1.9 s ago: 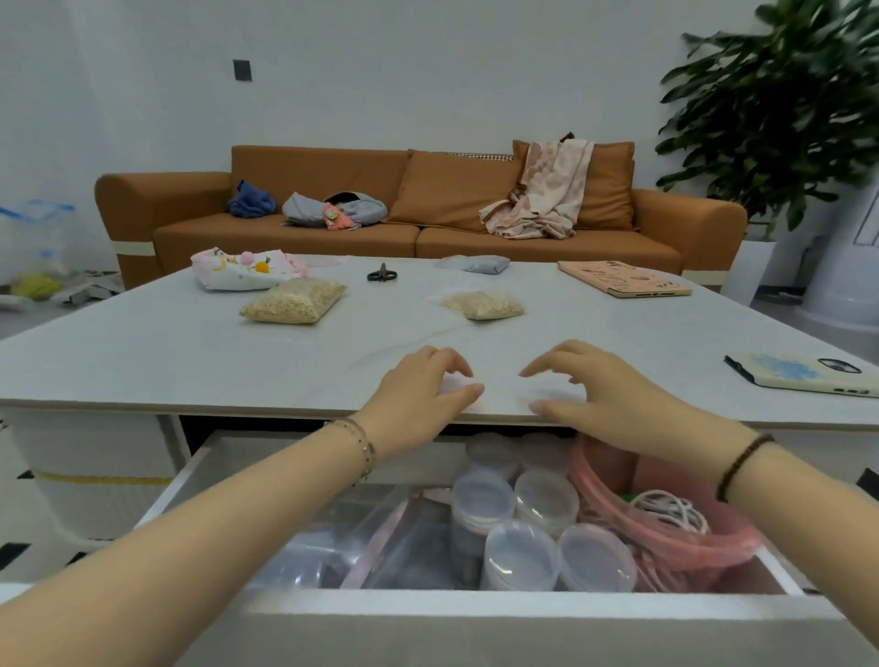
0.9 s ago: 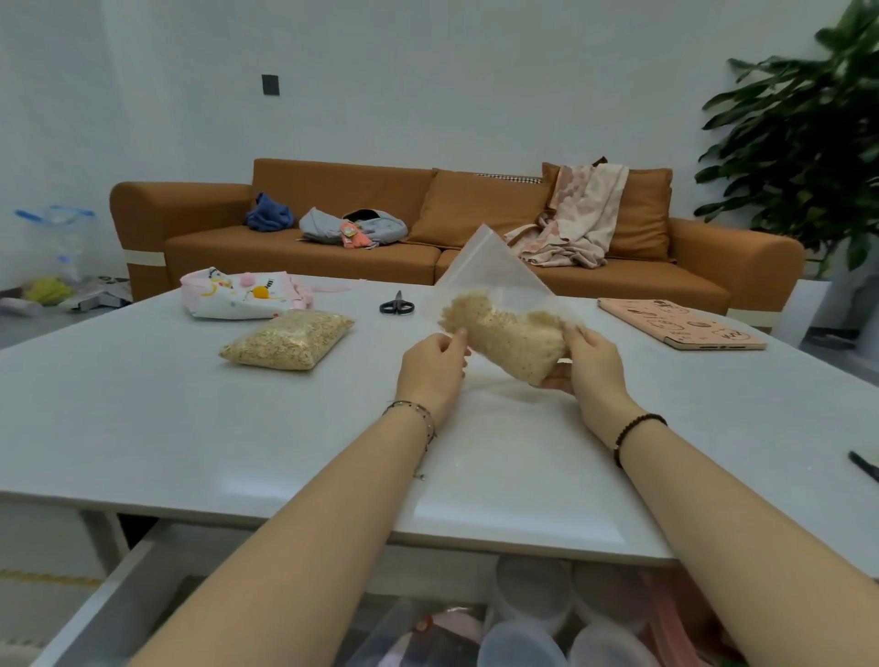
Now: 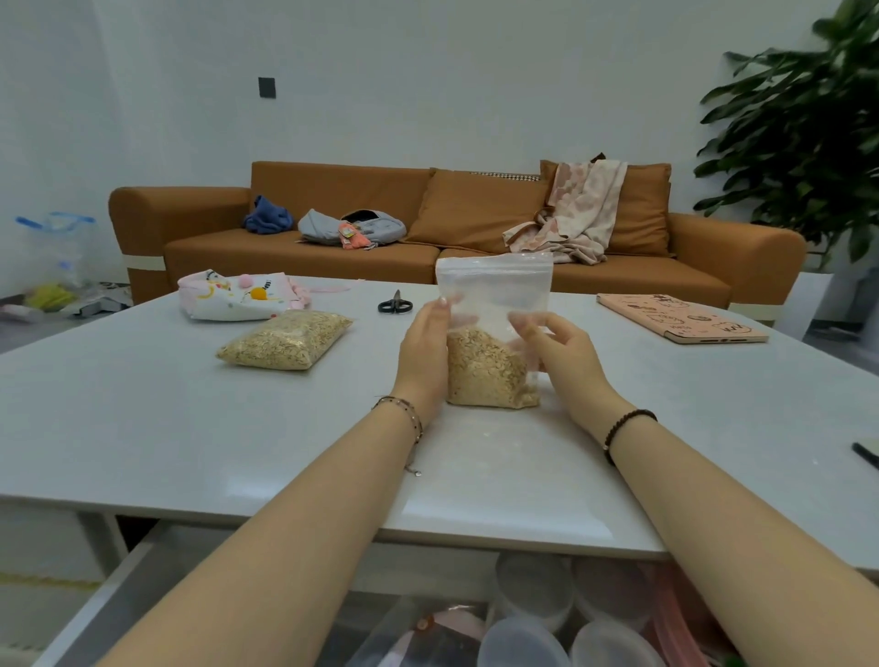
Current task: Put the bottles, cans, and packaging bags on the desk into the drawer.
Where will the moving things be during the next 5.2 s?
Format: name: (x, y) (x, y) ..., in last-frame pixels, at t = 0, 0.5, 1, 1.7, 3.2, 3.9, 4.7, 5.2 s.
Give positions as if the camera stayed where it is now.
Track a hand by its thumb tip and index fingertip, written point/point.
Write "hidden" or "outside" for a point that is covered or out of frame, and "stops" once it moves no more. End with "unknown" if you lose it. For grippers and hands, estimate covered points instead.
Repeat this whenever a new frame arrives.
half-full zip bag of oats: (490, 351) (485, 350) (484, 343) (479, 354) (495, 358) (493, 366) (495, 378) (496, 369)
left hand: (443, 293)/(466, 297) (445, 305)/(459, 324) (436, 304)/(461, 310) (439, 313)/(453, 322) (477, 338)/(467, 334) (457, 338)/(438, 318) (454, 346)/(475, 359) (479, 387)/(479, 357)
right hand: (512, 314)/(507, 327) (533, 312)/(513, 332) (534, 312)/(517, 329) (512, 331)/(509, 347) (497, 347)/(508, 345) (519, 338)/(541, 314) (511, 350)/(503, 359) (490, 394)/(506, 330)

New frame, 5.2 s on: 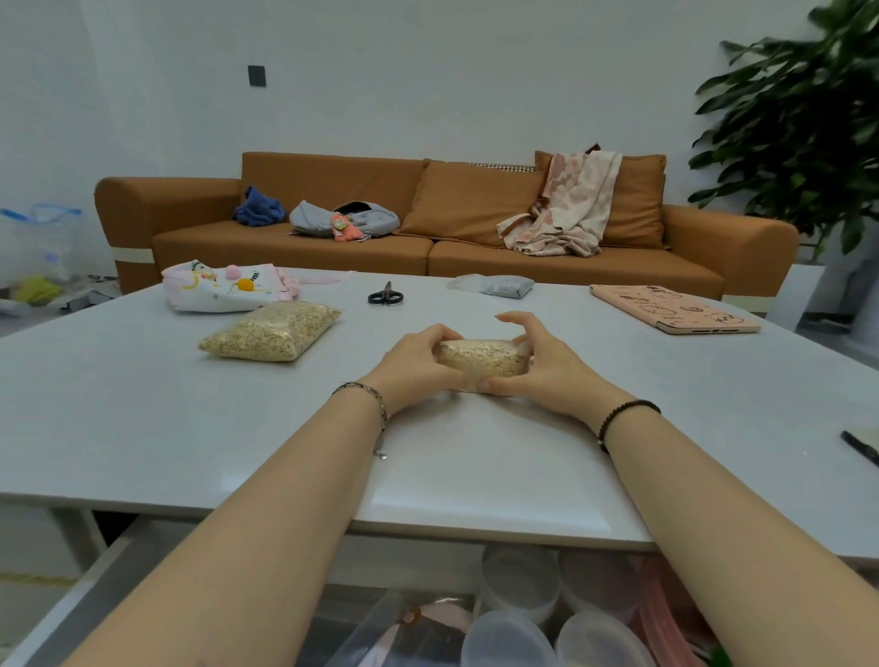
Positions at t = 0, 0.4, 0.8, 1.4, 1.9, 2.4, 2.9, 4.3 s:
half-full zip bag of oats: (483, 359) (481, 318) (481, 337) (473, 337) (470, 364) (371, 474) outside outside
left hand: (467, 378)/(468, 347) (460, 331)/(449, 311) (460, 329)/(451, 327) (467, 326)/(447, 317) (462, 355)/(441, 337) (331, 409)/(334, 379) outside/(295, 627) outside
right hand: (479, 385)/(495, 321) (485, 335)/(498, 319) (492, 315)/(486, 325) (483, 344)/(487, 323) (478, 374)/(491, 361) (376, 432)/(408, 408) outside/(331, 622) outside

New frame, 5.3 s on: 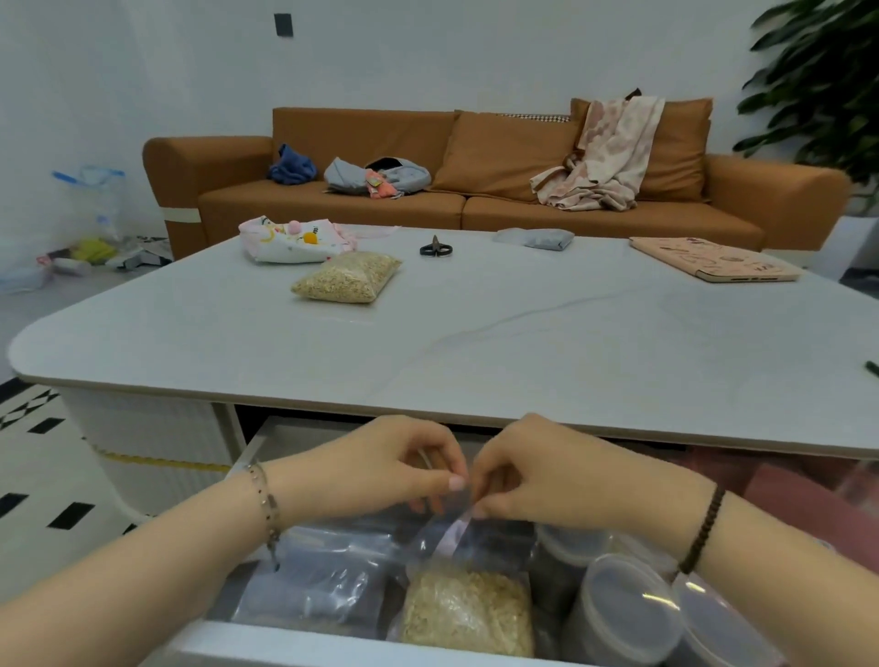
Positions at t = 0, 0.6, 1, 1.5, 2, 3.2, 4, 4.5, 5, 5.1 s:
half-full zip bag of oats: (467, 598) hidden hidden hidden hidden hidden hidden hidden (475, 551) (475, 551)
zip bag with gray contents: (538, 238) (538, 238) (538, 238) (538, 238) (533, 236) (543, 324) (548, 280) (556, 276) (562, 306) (562, 303)
left hand: (464, 483)/(464, 483) (526, 316)/(521, 306) (532, 268)/(529, 265) (526, 248)/(524, 236) (529, 249)/(523, 248) (528, 314)/(509, 290) (499, 227)/(511, 227) (523, 249)/(535, 248) (545, 271)/(544, 266) (553, 263)/(550, 266)
right hand: (475, 512)/(476, 509) (553, 306)/(550, 300) (548, 260)/(558, 237) (548, 247)/(548, 231) (553, 249)/(544, 244) (554, 323)/(561, 328) (619, 248)/(617, 236) (600, 265)/(583, 265) (592, 263)/(587, 266) (609, 250)/(597, 260)

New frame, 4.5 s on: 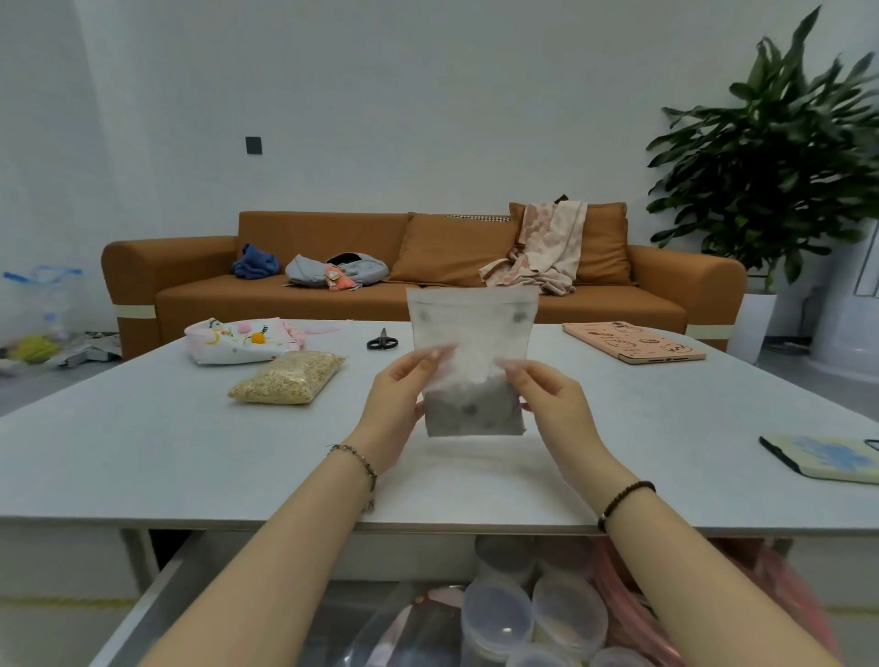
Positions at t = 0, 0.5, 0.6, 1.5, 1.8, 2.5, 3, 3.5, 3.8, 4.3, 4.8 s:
zip bag with gray contents: (472, 374) (480, 402) (478, 401) (484, 408) (485, 411) (484, 414) (482, 427) (481, 426) (484, 427) (483, 410) (506, 418)
left hand: (440, 352)/(453, 349) (461, 371)/(462, 365) (465, 365)/(466, 365) (475, 426)/(477, 413) (466, 390)/(470, 409) (442, 361)/(420, 333) (467, 402)/(458, 390) (461, 389)/(465, 394) (463, 389)/(468, 401) (483, 430)/(469, 389) (477, 382)/(504, 429)
right hand: (509, 363)/(495, 364) (501, 363)/(498, 364) (513, 351)/(505, 359) (486, 431)/(482, 427) (496, 388)/(489, 414) (527, 358)/(535, 356) (498, 393)/(494, 389) (497, 389)/(493, 379) (484, 446)/(481, 420) (489, 432)/(486, 400) (523, 369)/(519, 385)

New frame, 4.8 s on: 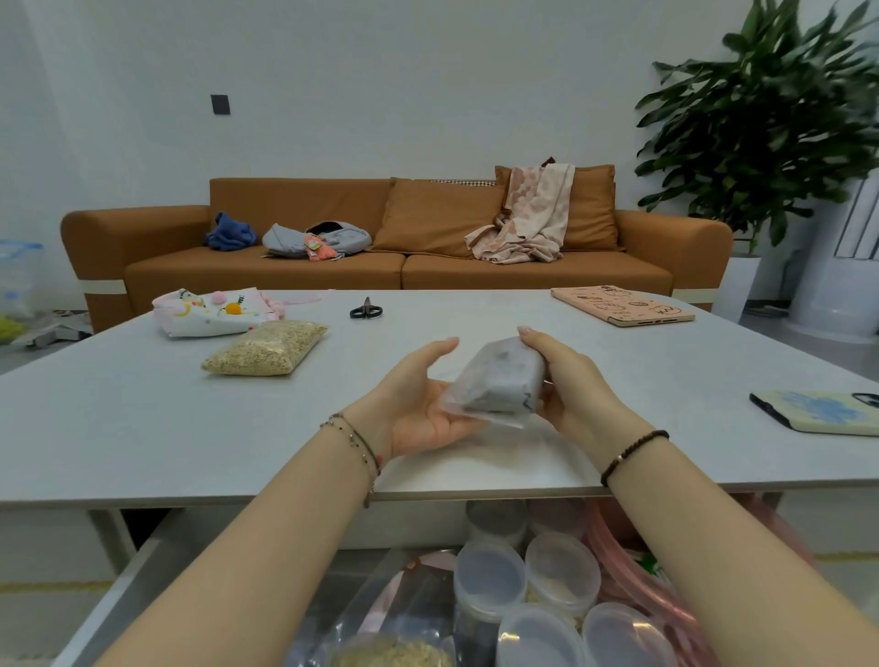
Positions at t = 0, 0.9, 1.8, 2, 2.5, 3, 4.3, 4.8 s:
zip bag with gray contents: (497, 381) (487, 384) (375, 396) (347, 460) (332, 571) (377, 562) (400, 612) (400, 612)
left hand: (467, 345)/(495, 393) (486, 367)/(490, 371) (348, 381)/(357, 379) (301, 419)/(302, 412) (265, 587)/(274, 590) (311, 580)/(335, 567) (308, 449)/(332, 468) (229, 369)/(214, 341)
right hand: (514, 331)/(510, 348) (510, 331)/(504, 367) (363, 402)/(370, 413) (334, 466)/(323, 462) (349, 571)/(315, 542) (393, 584)/(384, 541) (379, 515)/(349, 522) (272, 379)/(291, 341)

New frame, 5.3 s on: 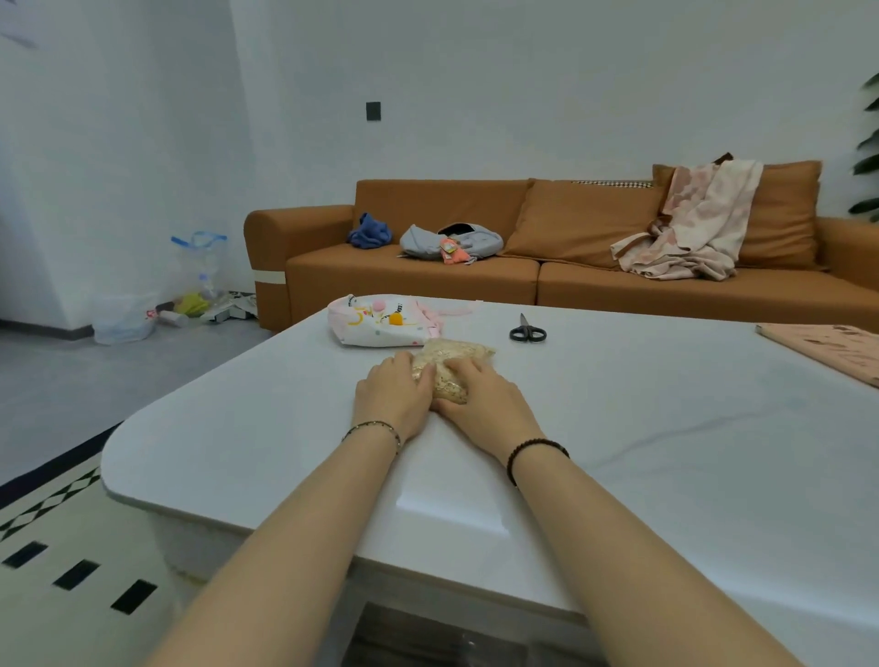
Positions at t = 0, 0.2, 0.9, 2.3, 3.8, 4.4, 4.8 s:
full zip bag of oats: (448, 367) (446, 368) (482, 452) outside outside outside hidden
white table drawer: (460, 633) (460, 633) (460, 633) (460, 633) (460, 633) outside outside
left hand: (428, 362)/(411, 364) (433, 368)/(410, 366) (460, 440)/(434, 454) outside outside outside outside/(702, 612)
right hand: (428, 394)/(446, 361) (442, 401)/(451, 373) (494, 528)/(497, 487) outside outside outside outside/(870, 638)

